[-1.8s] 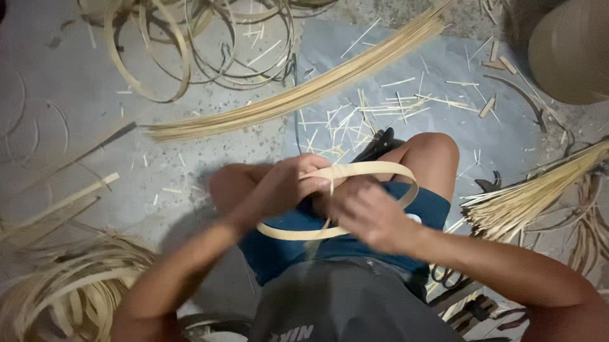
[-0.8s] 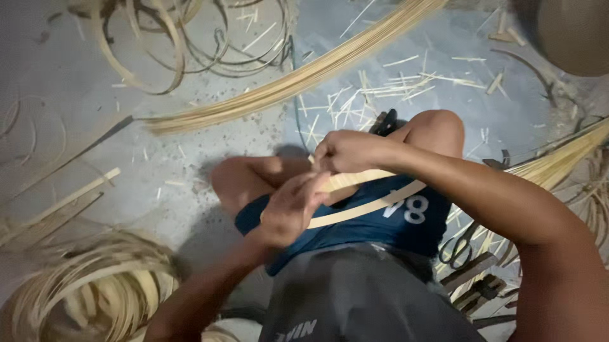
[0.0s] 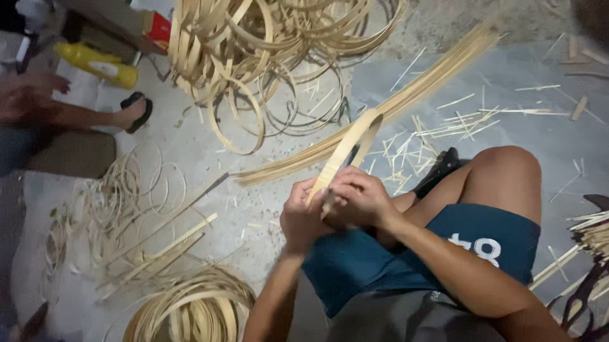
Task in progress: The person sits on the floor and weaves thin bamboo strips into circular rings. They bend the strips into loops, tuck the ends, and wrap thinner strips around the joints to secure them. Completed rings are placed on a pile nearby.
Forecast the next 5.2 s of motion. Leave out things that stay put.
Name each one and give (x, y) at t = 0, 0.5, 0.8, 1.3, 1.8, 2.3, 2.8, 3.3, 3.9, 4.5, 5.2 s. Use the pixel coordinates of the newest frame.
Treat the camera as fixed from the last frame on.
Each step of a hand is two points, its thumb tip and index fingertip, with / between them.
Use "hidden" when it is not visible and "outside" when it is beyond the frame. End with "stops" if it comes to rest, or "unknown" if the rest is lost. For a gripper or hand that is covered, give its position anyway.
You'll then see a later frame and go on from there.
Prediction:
bamboo ring: (344, 160) (341, 157) (341, 164) (334, 162) (332, 159) (326, 157) (327, 151) (326, 155) (321, 154) (334, 160) (330, 156)
thin bamboo binding strip: (328, 195) (340, 196) (349, 196) (354, 198) (357, 194) (351, 196) (341, 192) (346, 194) (342, 194) (350, 200) (345, 194)
left hand: (322, 192)/(314, 183) (330, 195)/(332, 185) (329, 197)/(339, 192) (343, 201)/(345, 189) (347, 200)/(351, 186) (341, 200)/(344, 191) (336, 198)/(341, 191) (332, 194)/(337, 190) (336, 202)/(336, 199) stops
right hand: (336, 187)/(333, 189) (350, 197)/(346, 194) (362, 208)/(353, 191) (367, 200)/(366, 197) (363, 195)/(365, 197) (359, 195)/(362, 199) (348, 196)/(348, 195) (353, 196)/(357, 196) (347, 197)/(356, 196) (353, 206)/(349, 203) (347, 202)/(343, 200)

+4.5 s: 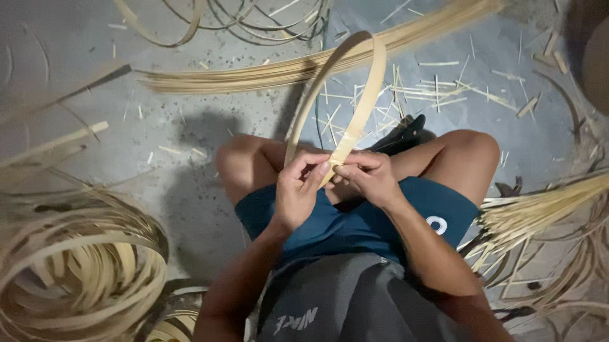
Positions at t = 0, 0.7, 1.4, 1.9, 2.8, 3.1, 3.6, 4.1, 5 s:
bamboo ring: (336, 109) (334, 103) (339, 110) (336, 108) (329, 103) (328, 103) (329, 112) (341, 136) (317, 144)
thin bamboo binding strip: (336, 161) (337, 155) (356, 144) (350, 141) (333, 146) (330, 147) (328, 154) hidden hidden
left hand: (325, 164)/(329, 157) (324, 162)/(326, 157) (341, 147)/(341, 144) (341, 148)/(344, 142) (322, 155)/(326, 151) (321, 157)/(325, 154) (319, 163)/(326, 154) (311, 170)/(318, 155) (327, 182)/(329, 178)
right hand: (339, 170)/(334, 164) (337, 166)/(333, 161) (356, 155)/(362, 144) (355, 148)/(362, 139) (334, 151)/(325, 155) (331, 153)/(329, 154) (333, 160)/(333, 165) (352, 176)/(359, 151) (338, 177)/(342, 174)

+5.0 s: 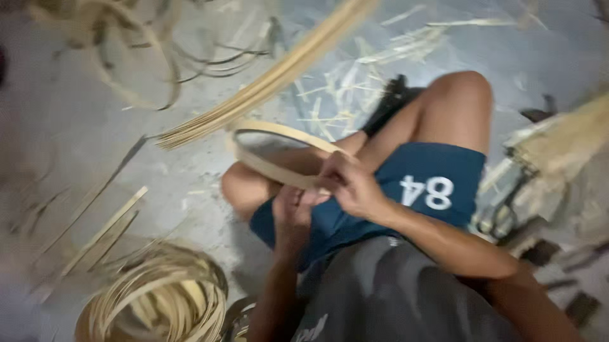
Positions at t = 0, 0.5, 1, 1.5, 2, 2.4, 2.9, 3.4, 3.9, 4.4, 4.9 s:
bamboo ring: (290, 155) (289, 132) (328, 120) (282, 123) (281, 130) (275, 112) (317, 147) (316, 151) (326, 85) (372, 126) (316, 78)
knife with long wooden handle: hidden (495, 227) (494, 216) (389, 206) (383, 211) (462, 171) (470, 224) stops
left hand: (311, 186)/(315, 181) (292, 175)/(294, 167) (322, 147)/(319, 144) (313, 162)/(311, 155) (317, 159)/(313, 154) (345, 191)/(338, 178) (240, 128)/(261, 125) (251, 89)/(248, 98) (248, 117)/(236, 94) (282, 151)/(268, 122) (236, 131)/(228, 109)
right hand: (322, 177)/(324, 174) (494, 137)/(485, 134) (488, 171)/(500, 165) (361, 179)/(336, 156) (345, 182)/(326, 149) (441, 95)/(448, 67) (494, 93)/(497, 85) (386, 109)/(377, 74) (413, 83)/(414, 53) (328, 32)/(350, 15) (415, 28)/outside

